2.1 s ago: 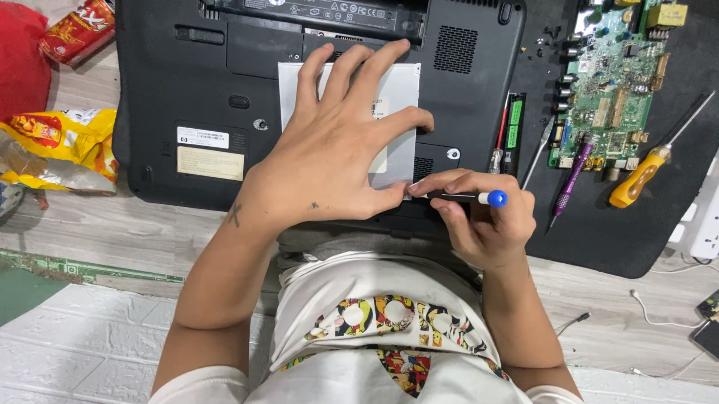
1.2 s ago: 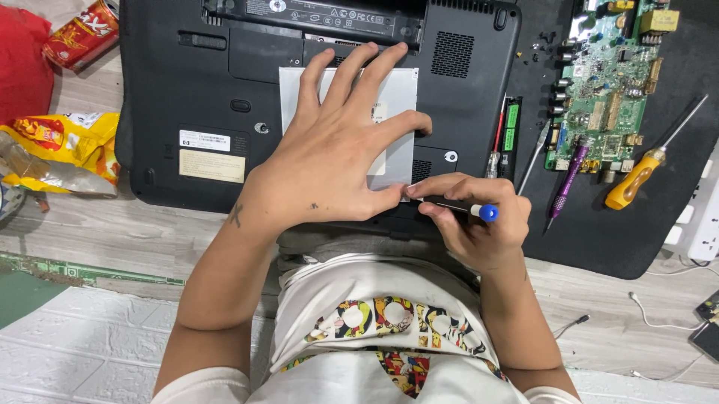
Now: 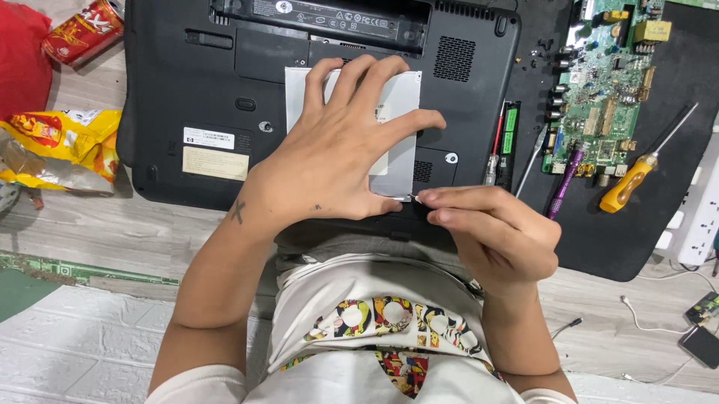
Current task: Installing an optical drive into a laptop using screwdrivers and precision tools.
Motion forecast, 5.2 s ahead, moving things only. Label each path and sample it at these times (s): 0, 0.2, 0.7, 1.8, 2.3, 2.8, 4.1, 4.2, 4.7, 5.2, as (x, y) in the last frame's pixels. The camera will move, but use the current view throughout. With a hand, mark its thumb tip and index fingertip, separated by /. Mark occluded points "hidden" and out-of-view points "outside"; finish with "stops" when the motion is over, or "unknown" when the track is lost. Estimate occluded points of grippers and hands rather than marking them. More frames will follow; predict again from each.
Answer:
right hand: (442, 206)/(439, 211) (426, 210)/(439, 208) (419, 210)/(424, 210) (439, 203)/(437, 196) (430, 211)/(422, 201) (423, 215)/(411, 209) (425, 218)/(419, 217) (426, 214)/(422, 213) (428, 206)/(433, 196) (435, 219)/(421, 203)

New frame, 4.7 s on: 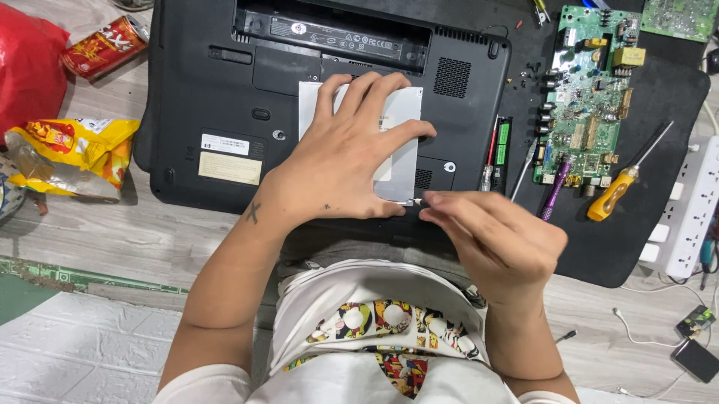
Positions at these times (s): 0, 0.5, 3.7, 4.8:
silver optical drive: (359, 144) (360, 143) (373, 120) (378, 119)
black precision screwdriver with blue cap: (447, 210) hidden (664, 327) (514, 213)
left hand: (391, 215)/(424, 131) (389, 214)/(425, 130) outside (390, 190)/(398, 182)
right hand: (428, 207)/(433, 196) (435, 218)/(422, 201) (646, 359)/(641, 358) (489, 236)/(494, 220)

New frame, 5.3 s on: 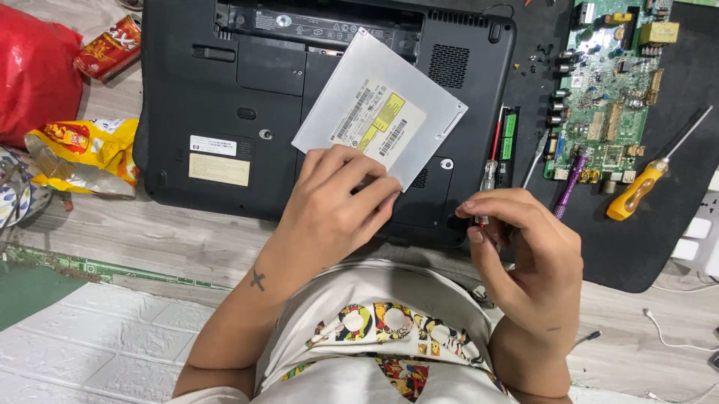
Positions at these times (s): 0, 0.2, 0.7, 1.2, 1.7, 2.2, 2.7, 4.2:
black precision screwdriver with blue cap: hidden hidden hidden hidden (450, 202) (506, 195) (498, 198) (434, 197)
left hand: (387, 194)/(394, 187) (387, 191)/(391, 185) (392, 191)/(401, 179) (397, 182)/(405, 179) (398, 184)/(406, 173) (392, 195)/(366, 115) (392, 198)/(342, 94) (373, 195)/(356, 97)
right hand: (479, 234)/(475, 211) (475, 235)/(475, 210) (471, 234)/(469, 208) (467, 227)/(465, 203) (437, 206)/(431, 179) (504, 203)/(500, 169) (495, 193)/(500, 178) (417, 202)/(444, 185)

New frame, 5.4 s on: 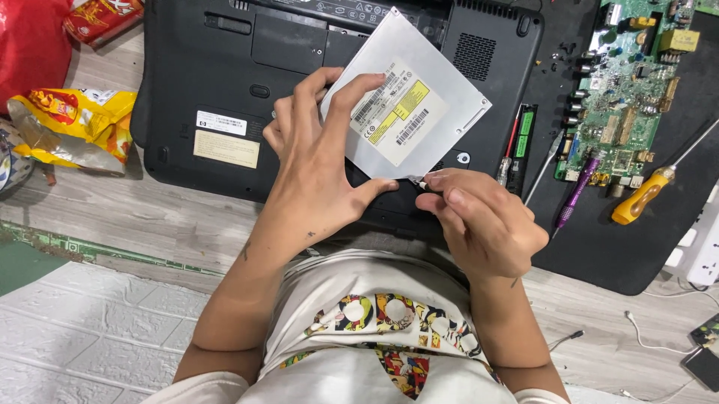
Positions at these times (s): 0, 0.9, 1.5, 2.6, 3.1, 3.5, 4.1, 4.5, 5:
left hand: (385, 185)/(381, 83) (404, 182)/(381, 82) (384, 185)/(381, 82) (390, 187)/(380, 84) (385, 186)/(382, 83) stops
right hand: (432, 189)/(447, 189) (441, 192)/(437, 186) (428, 196)/(476, 173) (415, 195)/(448, 178) (425, 197)/(427, 191) (415, 197)/(470, 157) (432, 187)/(434, 178) (436, 191)/(439, 165) (420, 194)/(413, 184)

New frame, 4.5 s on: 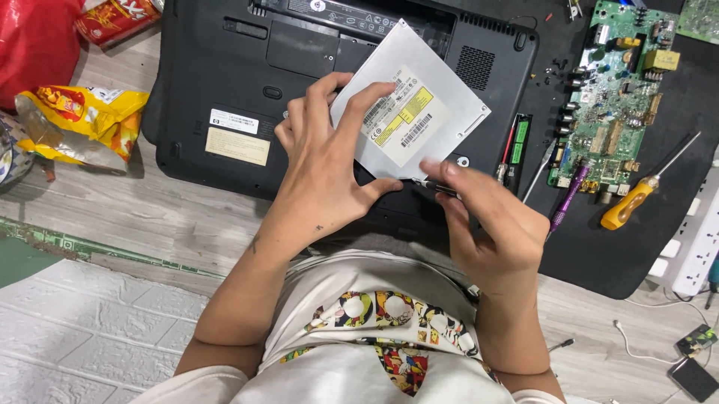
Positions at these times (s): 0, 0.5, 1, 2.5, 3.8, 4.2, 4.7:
silver optical drive: (408, 108) (407, 106) (407, 106) (412, 107) (396, 84) (434, 161) (411, 171)
black precision screwdriver with blue cap: (446, 190) hidden hidden (458, 211) (615, 194) (634, 205) (667, 224)
black drive bezel with green strip: (517, 151) (517, 151) (517, 151) (517, 151) (517, 151) (536, 151) (556, 201)
left hand: (390, 186)/(392, 89) (387, 185)/(394, 89) (404, 181)/(392, 89) (396, 186)/(385, 73) (348, 161)/(365, 84) (318, 122)/(426, 123) (333, 107)/(390, 126)
right hand: (442, 192)/(447, 165) (426, 193)/(421, 183) (425, 194)/(423, 186) (426, 210)/(446, 202) (518, 176)/(542, 173) (544, 170)/(558, 180) (575, 201)/(588, 200)

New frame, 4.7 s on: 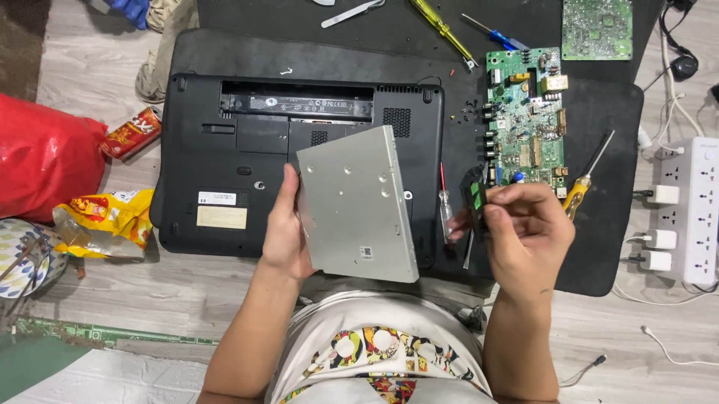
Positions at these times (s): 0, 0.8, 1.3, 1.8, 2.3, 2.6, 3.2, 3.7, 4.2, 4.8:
silver optical drive: (356, 204) (387, 204) (437, 218) (426, 209) (358, 176) (360, 215) (369, 220) stops
black drive bezel with green strip: (476, 204) (466, 186) (490, 205) (480, 296) (480, 285) (534, 196) (504, 191) (491, 199) (494, 211) (445, 238)
left hand: (282, 168)/(330, 173) (363, 227)/(366, 152) (387, 245)/(423, 215) (366, 222)/(337, 161) (330, 216)/(335, 174) (332, 195)/(339, 158) (347, 189)/(348, 147) (346, 186)/(348, 145) (348, 193)/(353, 152) (349, 194)/(353, 160)
right hand: (489, 201)/(501, 198) (467, 215)/(459, 170) (439, 207)/(465, 175) (453, 268)/(460, 267) (436, 277)/(435, 261) (524, 215)/(529, 179) (545, 187)/(508, 173) (492, 196)/(509, 180) (492, 213)/(519, 205) (443, 264)/(443, 255)

